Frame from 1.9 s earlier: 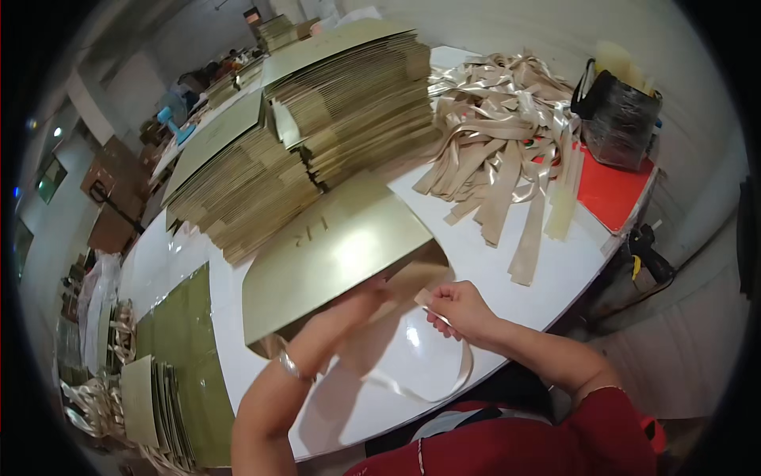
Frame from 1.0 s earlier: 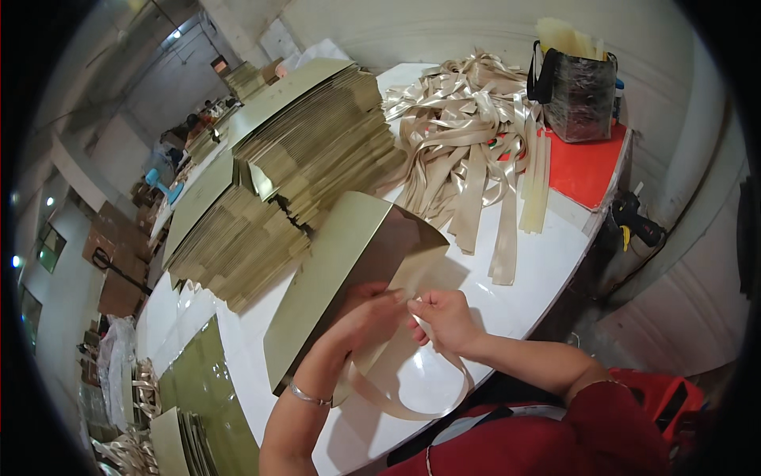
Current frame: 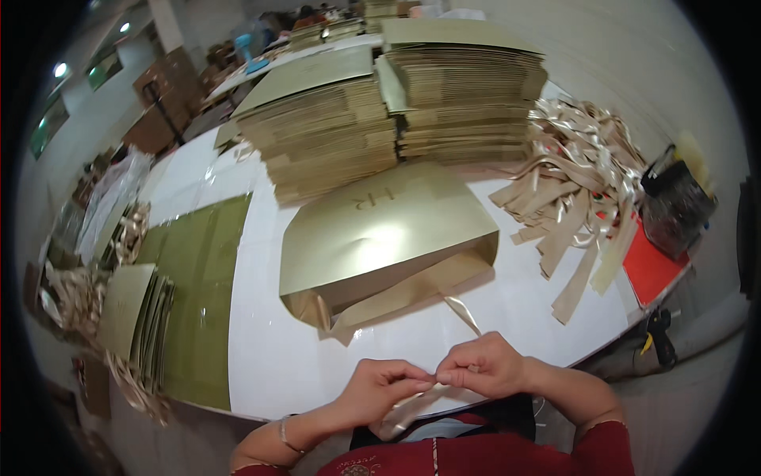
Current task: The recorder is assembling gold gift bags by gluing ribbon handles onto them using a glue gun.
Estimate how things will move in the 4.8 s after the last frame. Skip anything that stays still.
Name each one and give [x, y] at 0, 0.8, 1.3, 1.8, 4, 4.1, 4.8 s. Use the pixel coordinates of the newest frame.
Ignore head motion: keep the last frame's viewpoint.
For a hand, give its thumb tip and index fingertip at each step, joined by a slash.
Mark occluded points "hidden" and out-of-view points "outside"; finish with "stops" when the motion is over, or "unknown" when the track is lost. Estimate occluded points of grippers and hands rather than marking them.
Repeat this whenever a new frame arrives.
gold paper gift bag: [386, 244] [388, 247] [406, 245] [417, 244] stops
champagne satin ribbon: [434, 387] [436, 436] stops
left hand: [422, 385]/[430, 372] [371, 307]/[376, 315] [387, 303]/[397, 318] [378, 311]/[366, 299] [387, 304]/[392, 310] [385, 304]/[391, 309] [397, 310]/[398, 320]
right hand: [443, 378]/[440, 375] [379, 282]/[386, 274] [391, 291]/[396, 277] [398, 297]/[399, 285] [394, 278]/[400, 276] [393, 280]/[399, 275] [392, 305]/[397, 296]

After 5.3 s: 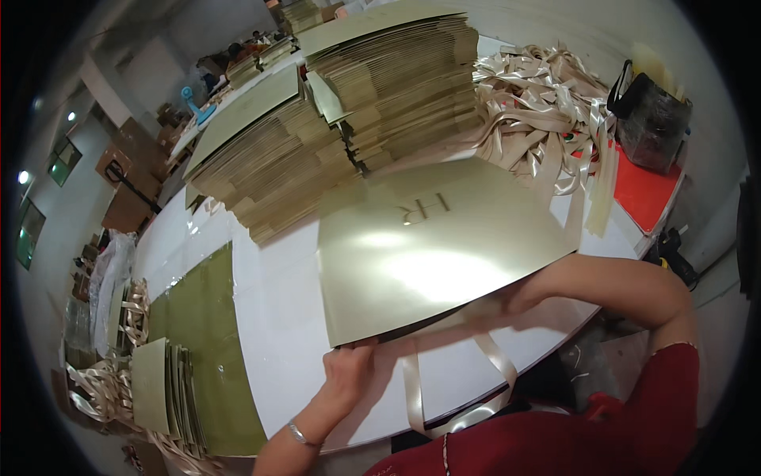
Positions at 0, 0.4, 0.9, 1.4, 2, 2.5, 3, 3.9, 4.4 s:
gold paper gift bag: [434, 250] [444, 257] [405, 234] [414, 229] [411, 226] [415, 225] [414, 229] [432, 225] [423, 226]
champagne satin ribbon: [470, 419] [475, 418] [477, 406] [484, 396] [481, 409] [481, 407] [492, 407] stops
black and yellow glue gun: [674, 252] [674, 252] [674, 252] [674, 252] [674, 252] [674, 252] [674, 252] [667, 279] [542, 317]
left hand: [367, 347]/[372, 339] [350, 366]/[366, 353] [384, 335]/[395, 314] [395, 324]/[400, 305] [389, 330]/[393, 310] [391, 327]/[394, 309] [425, 317]/[415, 311] [468, 281]/[470, 276] [461, 277]/[457, 265]
right hand: [500, 318]/[484, 296] [535, 315]/[521, 302] [498, 285]/[489, 275] [480, 316]/[484, 313] [469, 337]/[457, 329] [441, 357]/[436, 354] [499, 292]/[500, 285] [645, 287]/[650, 275] [526, 358]/[528, 344]

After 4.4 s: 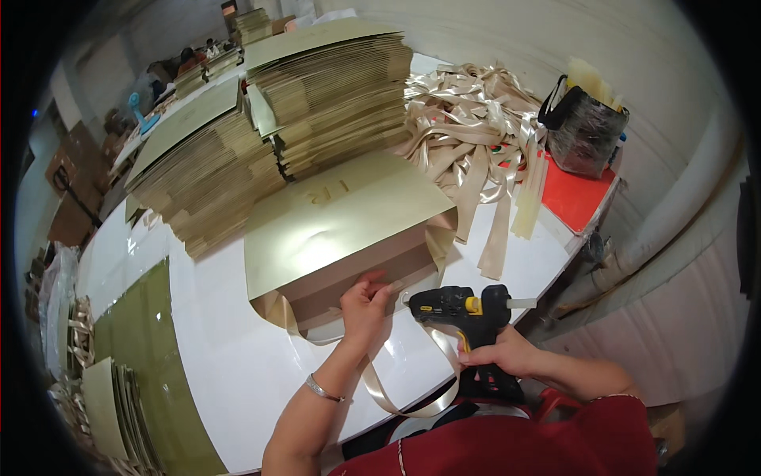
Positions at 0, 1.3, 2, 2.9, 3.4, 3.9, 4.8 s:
gold paper gift bag: [348, 238] [361, 243] [362, 246] [354, 249] [334, 240] [344, 250] [347, 236]
champagne satin ribbon: [422, 412] [422, 412] [422, 412] [422, 412] [422, 412] [422, 412] [430, 361]
black and yellow glue gun: [470, 315] [419, 326] [420, 300] [607, 262] [608, 255] stops
left hand: [389, 286]/[384, 275] [340, 354]/[340, 349] [347, 359]/[347, 353] [341, 360]/[338, 355] [310, 314]/[308, 310] [391, 326]/[376, 317] [430, 338]/[411, 314]
right hand: [461, 358]/[461, 344] [443, 369]/[434, 354] [429, 342]/[430, 333] [597, 267]/[594, 269] [486, 286]/[496, 282] [380, 330]/[395, 320] [369, 232]/[377, 240]

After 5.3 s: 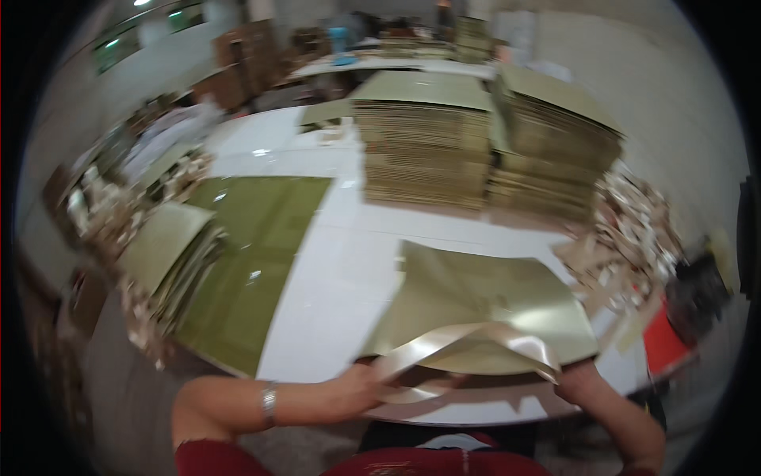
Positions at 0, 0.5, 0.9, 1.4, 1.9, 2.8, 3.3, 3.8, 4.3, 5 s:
gold paper gift bag: [482, 315] [474, 283] [500, 277] [508, 272] [508, 272] [508, 272] [506, 270] [531, 272] [528, 282] [496, 260]
champagne satin ribbon: [470, 330] [483, 405] [544, 279] [528, 227] [528, 227] [528, 227] [512, 227] [528, 244] [546, 251] [539, 230]
champagne satin ribbon: [616, 336] [616, 336] [616, 336] [613, 340] [629, 334] [467, 370] [497, 432] [509, 420] [509, 433] [519, 403]
left hand: [393, 406]/[400, 397] [388, 349]/[383, 356] [478, 313]/[491, 259] [516, 322]/[538, 304] [513, 399]/[528, 377] [277, 298]/[282, 307] [511, 326]/[511, 316] [543, 305]/[538, 306] [539, 321]/[527, 327] [498, 416]/[520, 336]
right hand: [544, 364]/[534, 346] [552, 366]/[555, 365] [582, 307]/[586, 273] [599, 356]/[601, 354] [591, 357]/[594, 345] [584, 346]/[576, 348] [533, 344]/[526, 350] [542, 320]/[536, 327] [531, 331]/[522, 343] [503, 360]/[486, 374]

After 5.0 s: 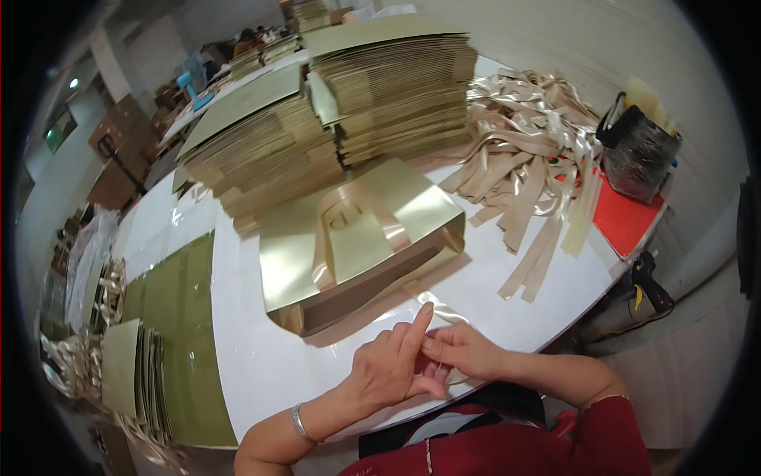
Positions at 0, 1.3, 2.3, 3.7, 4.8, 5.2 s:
gold paper gift bag: [360, 242] [363, 255] [394, 264] [391, 237] [406, 239] [402, 238]
champagne satin ribbon: [458, 375] [421, 429] [433, 419] [436, 413] [441, 417] [452, 416]
black and yellow glue gun: [648, 281] [648, 281] [648, 281] [648, 281] [648, 281] [644, 296]
left hand: [448, 392]/[422, 306] [355, 319]/[369, 328] [350, 365]/[356, 358] [357, 319]/[360, 315] [364, 320]/[364, 311] [400, 327]/[407, 300]
right hand: [421, 337]/[414, 355] [343, 301]/[352, 288] [489, 330]/[486, 314] [400, 367]/[399, 366] [451, 352]/[457, 316] [634, 309]/[634, 308]

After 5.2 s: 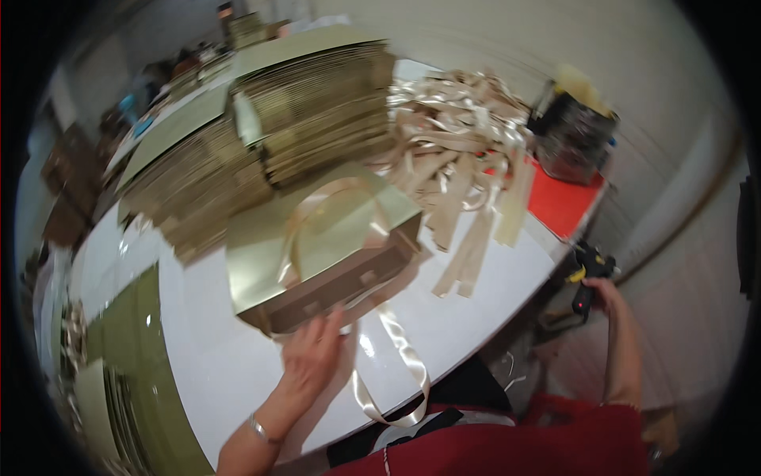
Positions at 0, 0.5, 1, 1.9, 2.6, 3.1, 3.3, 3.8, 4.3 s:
black and yellow glue gun: [591, 270] [501, 309] [449, 306] [391, 342] [334, 327] [430, 288] [450, 284] [592, 262] [586, 265]
left hand: [338, 337]/[340, 310] [384, 338]/[374, 310] [384, 341]/[372, 318] [313, 357]/[312, 356] [328, 363]/[323, 360] [324, 364]/[323, 363] [319, 363]/[316, 361] [316, 363]/[308, 363] [323, 313]/[318, 297]
right hand: [583, 284]/[583, 283] [502, 354]/[484, 320] [449, 351]/[442, 330] [415, 385]/[405, 366] [367, 363]/[357, 348] [448, 327]/[450, 314] [473, 331]/[458, 300] [581, 268]/[580, 267] [366, 318]/[355, 306]

